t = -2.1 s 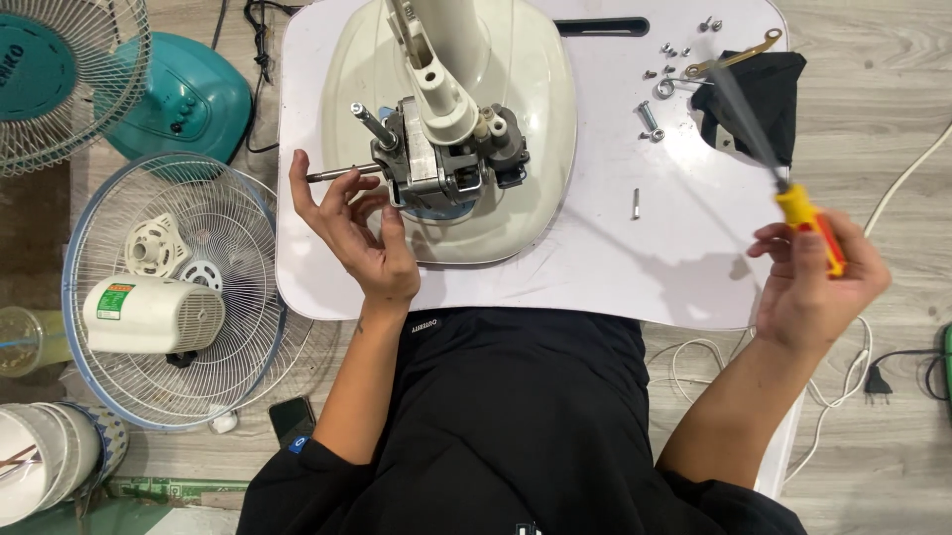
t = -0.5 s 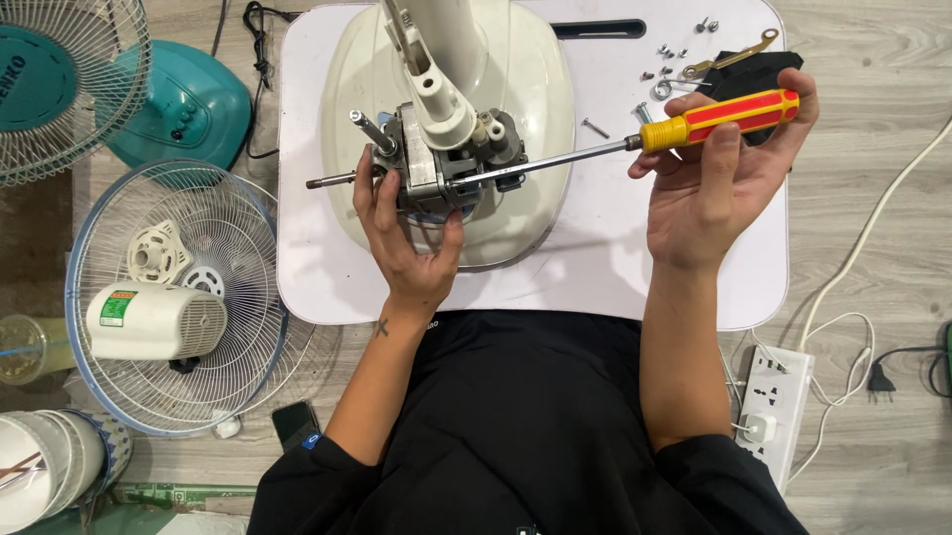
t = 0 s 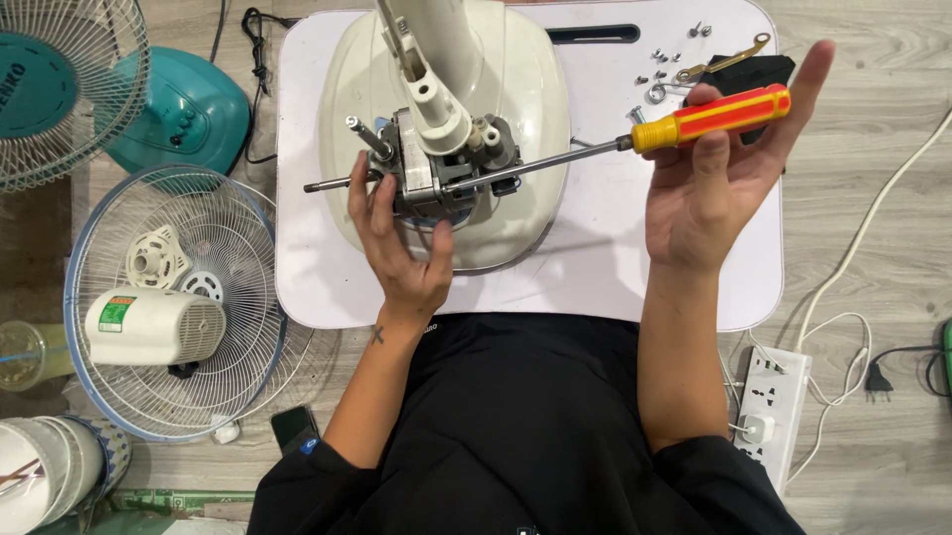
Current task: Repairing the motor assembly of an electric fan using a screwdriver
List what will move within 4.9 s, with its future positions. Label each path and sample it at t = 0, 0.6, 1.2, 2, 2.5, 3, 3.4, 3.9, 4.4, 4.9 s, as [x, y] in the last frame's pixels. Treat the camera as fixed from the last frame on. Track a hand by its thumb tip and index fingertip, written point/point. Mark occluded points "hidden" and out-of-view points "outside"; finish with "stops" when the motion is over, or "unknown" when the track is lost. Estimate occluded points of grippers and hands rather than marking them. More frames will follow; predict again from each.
red and yellow screwdriver: [631, 141] [636, 149] [633, 159] [636, 159] [630, 170] [633, 167] [634, 152] [634, 150] [635, 147] [633, 161]
left hand: [446, 224]/[392, 176] [568, 183]/[584, 157] [560, 159]/[565, 145] [564, 159]/[555, 153] [574, 159]/[566, 122] [564, 163]/[568, 146] [544, 159]/[559, 142] [550, 177]/[578, 145] [535, 161]/[578, 145] [519, 173]/[590, 147]
right hand: [700, 141]/[822, 62] [664, 161]/[747, 66] [597, 177]/[621, 122] [602, 169]/[620, 134] [595, 176]/[599, 123] [594, 173]/[592, 129] [591, 168]/[601, 116] [583, 169]/[591, 128] stops

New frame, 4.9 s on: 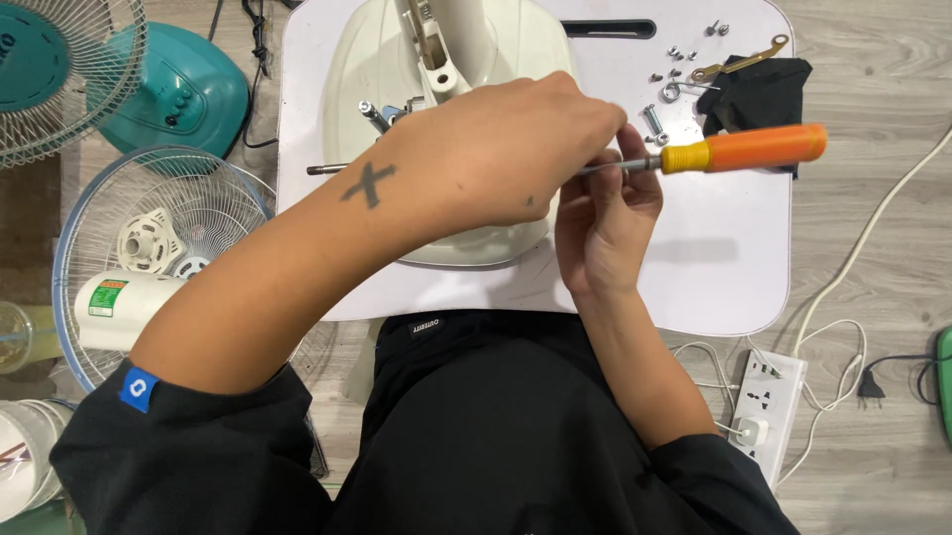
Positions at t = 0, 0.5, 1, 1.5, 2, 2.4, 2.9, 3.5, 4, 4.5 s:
red and yellow screwdriver: [654, 162] [661, 155] [782, 178] [781, 188] [798, 196] [785, 194] [768, 179] [712, 182] [676, 185] [685, 181]
left hand: [536, 169]/[611, 146] [508, 153]/[532, 126] [466, 184]/[469, 174] [465, 180]/[473, 158] [472, 174]/[478, 161] [469, 184]/[474, 168] [473, 190]/[478, 173] [475, 183]/[479, 151] [487, 196]/[478, 182] [452, 214]/[379, 175]
right hand: [606, 169]/[619, 125] [612, 165]/[631, 115] [763, 177]/[783, 146] [755, 185]/[777, 163] [751, 192]/[769, 172] [733, 193]/[752, 173] [727, 191]/[734, 166] [696, 202]/[707, 186] [660, 205]/[679, 181] [478, 193]/[482, 169]

